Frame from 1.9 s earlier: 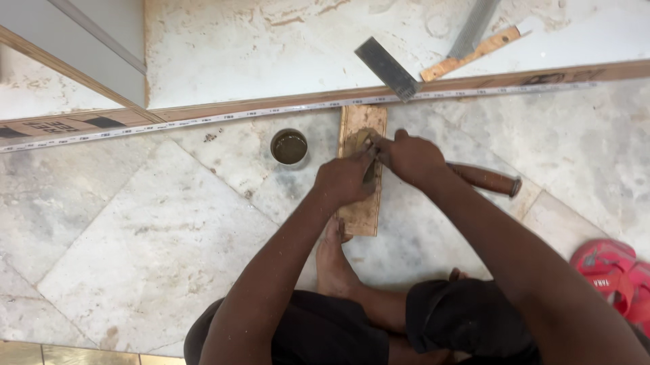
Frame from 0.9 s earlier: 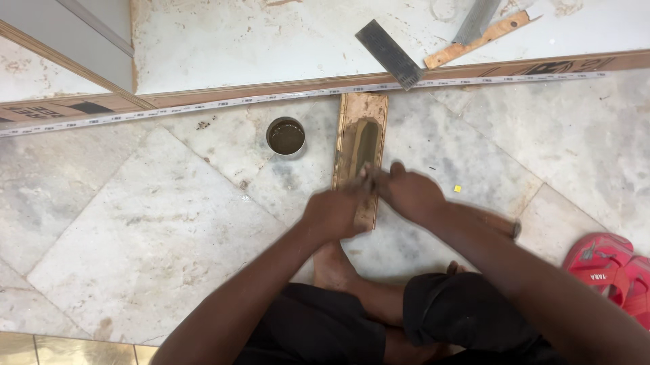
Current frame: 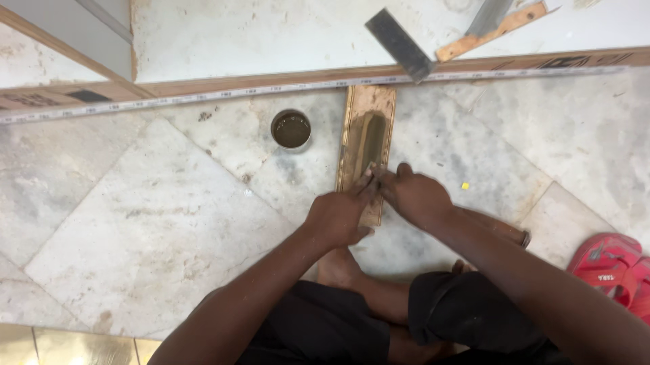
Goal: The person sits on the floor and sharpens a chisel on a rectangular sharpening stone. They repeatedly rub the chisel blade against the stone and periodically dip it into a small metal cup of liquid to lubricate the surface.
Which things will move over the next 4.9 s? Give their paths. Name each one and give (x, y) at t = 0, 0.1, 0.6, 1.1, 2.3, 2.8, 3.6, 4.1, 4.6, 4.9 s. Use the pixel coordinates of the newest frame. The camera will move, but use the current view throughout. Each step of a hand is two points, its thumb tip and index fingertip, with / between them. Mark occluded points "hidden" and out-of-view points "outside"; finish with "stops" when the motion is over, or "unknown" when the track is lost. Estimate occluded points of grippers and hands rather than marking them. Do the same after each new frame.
wooden-handled chisel: (477, 219) (478, 186) (476, 166) (485, 176) (477, 159) (480, 184) (475, 156) (479, 196) (481, 216) (482, 161)
left hand: (364, 234)/(374, 181) (370, 203)/(376, 154) (373, 175)/(379, 134) (378, 179)/(379, 148) (374, 170)/(379, 127) (372, 180)/(381, 140) (374, 167)/(380, 124) (365, 188)/(376, 152) (362, 213)/(376, 174) (373, 160)/(381, 129)
right hand: (388, 182)/(377, 164) (390, 162)/(384, 144) (388, 143)/(385, 125) (393, 142)/(392, 131) (387, 135)/(383, 115) (390, 156)/(384, 140) (387, 135)/(382, 121) (388, 158)/(380, 137) (385, 182)/(379, 160) (393, 137)/(391, 125)

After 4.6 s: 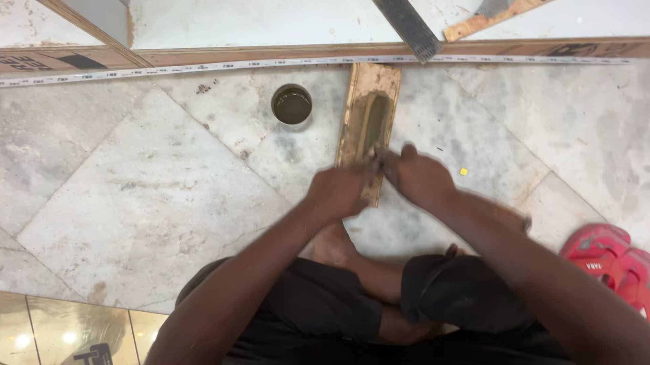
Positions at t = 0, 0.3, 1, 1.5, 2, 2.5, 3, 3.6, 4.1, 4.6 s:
wooden-handled chisel: (479, 206) (483, 151) (494, 186) (482, 174) (484, 157) (482, 173) (481, 194) (480, 179) (475, 159) (480, 152)
left hand: (361, 200)/(377, 161) (374, 147)/(384, 116) (380, 191)/(389, 143) (376, 162)/(383, 129) (374, 160)/(384, 121) (373, 171)/(384, 134) (366, 183)/(375, 151) (369, 176)/(378, 141) (374, 153)/(381, 120) (381, 154)/(388, 112)
right hand: (385, 169)/(380, 147) (395, 124)/(393, 112) (400, 154)/(395, 133) (399, 140)/(393, 121) (393, 132)/(388, 109) (393, 133)/(389, 122) (393, 161)/(382, 143) (390, 149)/(381, 134) (390, 127)/(387, 110) (397, 119)/(393, 104)

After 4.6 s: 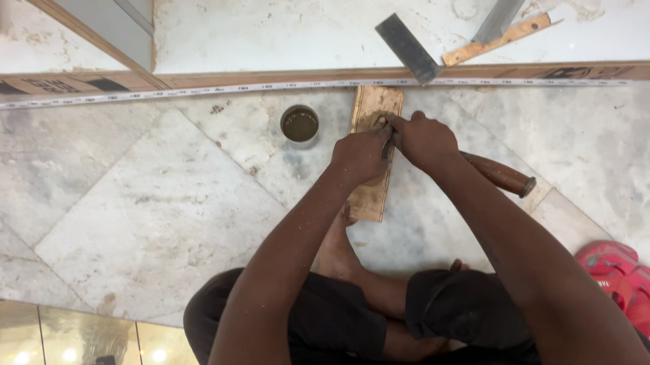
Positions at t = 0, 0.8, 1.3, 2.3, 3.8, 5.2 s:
wooden-handled chisel: (479, 166) (480, 186) (480, 179) (489, 206) (452, 153) (440, 169)
left hand: (381, 168)/(387, 127) (375, 171)/(385, 144) (388, 185)/(390, 133) (376, 198)/(382, 153) (287, 124)/(270, 101) (286, 118)/(289, 108)
right hand: (396, 134)/(391, 119) (396, 153)/(394, 136) (396, 148)/(392, 130) (394, 165)/(392, 154) (346, 132)/(339, 101) (344, 150)/(333, 112)

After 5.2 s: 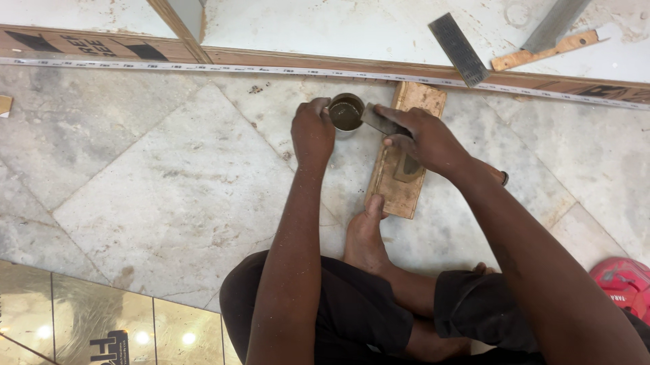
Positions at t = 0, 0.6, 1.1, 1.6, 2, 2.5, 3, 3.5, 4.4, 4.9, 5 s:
wooden-handled chisel: (479, 168) (526, 188) (524, 196) (520, 180) (518, 182) (519, 176) (520, 180) (521, 206) (522, 207) (514, 209) (516, 171)
left hand: (323, 110)/(326, 101) (354, 100)/(347, 80) (389, 125)/(386, 108) (413, 183)/(424, 152) (406, 178)/(421, 141) (416, 168)/(427, 133) (418, 171)/(425, 134) (412, 196)/(419, 159) (406, 198)/(421, 158) (406, 192)/(418, 158) (406, 163)/(420, 133)
right hand: (384, 144)/(376, 107) (456, 162)/(434, 134) (450, 164)/(442, 134) (434, 161)/(428, 140) (433, 153)/(426, 133) (437, 143)/(432, 127) (436, 142)/(432, 126) (432, 165)/(425, 152) (430, 173)/(419, 149) (428, 169)/(418, 153) (430, 150)/(422, 138)

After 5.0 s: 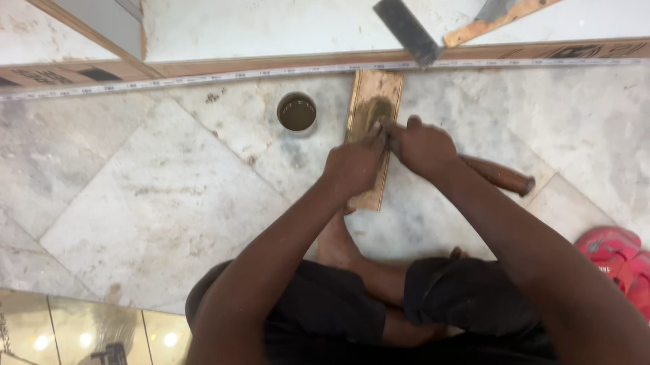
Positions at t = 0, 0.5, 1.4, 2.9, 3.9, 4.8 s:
wooden-handled chisel: (479, 167) (483, 165) (481, 162) (484, 211) (483, 196) (482, 198)
left hand: (367, 165)/(380, 134) (373, 161)/(387, 132) (375, 159)/(390, 130) (369, 193)/(381, 161) (368, 188)/(377, 158) (366, 189)/(380, 162)
right hand: (392, 150)/(385, 137) (397, 137)/(391, 121) (396, 139)/(390, 122) (390, 180)/(384, 155) (393, 172)/(381, 147) (396, 167)/(387, 142)

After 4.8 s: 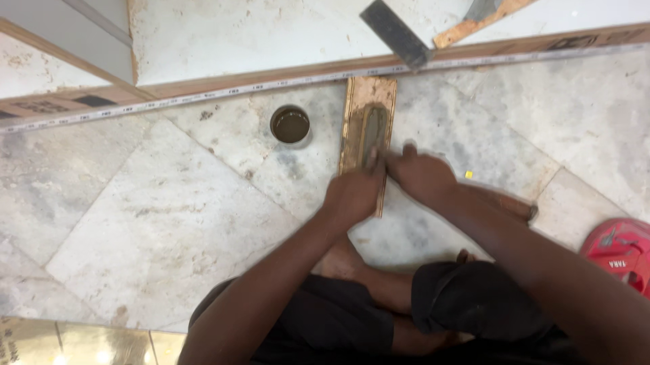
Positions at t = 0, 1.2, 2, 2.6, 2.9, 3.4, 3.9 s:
wooden-handled chisel: (482, 195) (480, 209) (477, 176) (474, 188) (469, 203) (473, 215) (476, 202)
left hand: (365, 192)/(377, 166) (362, 188)/(373, 156) (370, 155)/(369, 145) (369, 174)/(368, 156) (370, 180)/(369, 157) (368, 198)/(372, 175) (370, 184)/(373, 165)
right hand: (393, 169)/(383, 145) (390, 173)/(375, 151) (381, 151)/(370, 128) (384, 161)/(380, 147) (378, 176)/(371, 157) (381, 182)/(370, 161) (383, 177)/(379, 159)

